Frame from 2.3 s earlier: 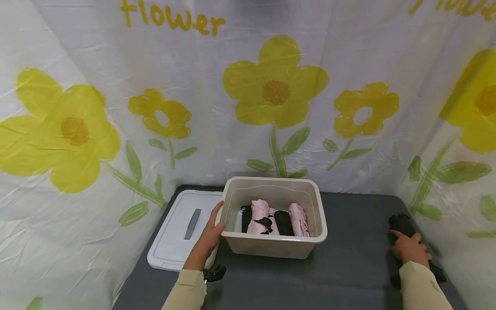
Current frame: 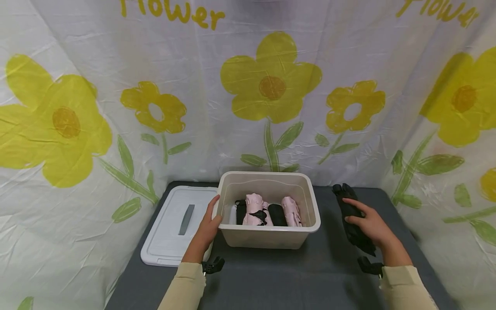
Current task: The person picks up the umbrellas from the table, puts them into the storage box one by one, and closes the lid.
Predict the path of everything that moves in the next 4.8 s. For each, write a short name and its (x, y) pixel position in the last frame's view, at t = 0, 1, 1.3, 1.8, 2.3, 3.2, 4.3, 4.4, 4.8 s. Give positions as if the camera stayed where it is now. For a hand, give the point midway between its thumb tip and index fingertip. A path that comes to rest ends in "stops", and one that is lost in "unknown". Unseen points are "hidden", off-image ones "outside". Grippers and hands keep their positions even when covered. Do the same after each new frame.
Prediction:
black folded umbrella: (354, 220) (333, 200) (326, 197) (310, 190) (294, 190) (276, 197) (274, 210) stops
right hand: (338, 206) (319, 193) (311, 192) (296, 189) (281, 190) (264, 196) (280, 198) (280, 199) (285, 202)

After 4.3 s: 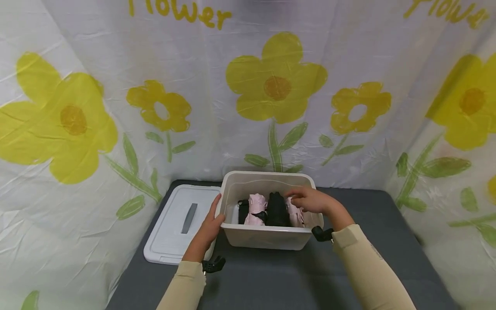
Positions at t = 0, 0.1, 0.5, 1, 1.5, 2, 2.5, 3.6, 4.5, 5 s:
white box lid with gray handle: (185, 221) (185, 221) (185, 221) (185, 221) (185, 221) (185, 221) (187, 220) (173, 218) (167, 207) (171, 205)
left hand: (218, 205) (218, 205) (218, 200) (203, 201) (192, 208) (187, 214) (186, 219) (172, 215) (164, 205) (167, 203)
right hand: (283, 198) (284, 199) (289, 203) (296, 216) (302, 229) stops

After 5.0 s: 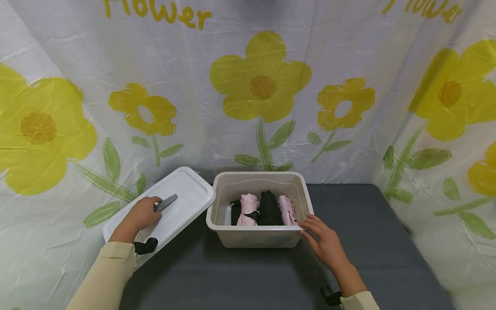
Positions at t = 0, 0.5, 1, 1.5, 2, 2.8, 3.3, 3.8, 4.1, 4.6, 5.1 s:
white box lid with gray handle: (160, 209) (168, 206) (175, 203) (185, 199) (195, 198) (211, 197) (221, 196) (231, 196) (236, 196) (244, 196) (252, 196)
left hand: (157, 208) (164, 206) (171, 201) (182, 197) (193, 196) (209, 194) (218, 193) (227, 193) (232, 193) (241, 193) (249, 193)
right hand: (295, 229) (295, 228) (295, 229) (296, 229) (295, 228) (296, 228) (297, 228) (298, 228) (300, 228) (302, 227) (307, 219)

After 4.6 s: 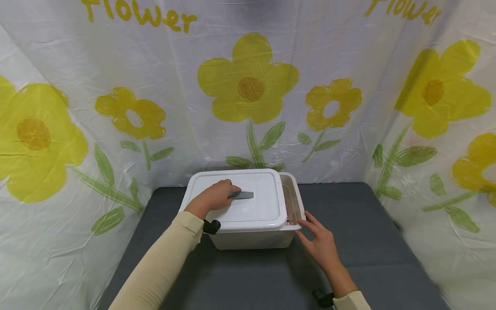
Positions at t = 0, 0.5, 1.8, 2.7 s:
white box lid with gray handle: (235, 198) (244, 198) (252, 199) (252, 199)
left hand: (232, 195) (241, 195) (250, 196) (248, 194)
right hand: (293, 227) (298, 218) (299, 214) (298, 214)

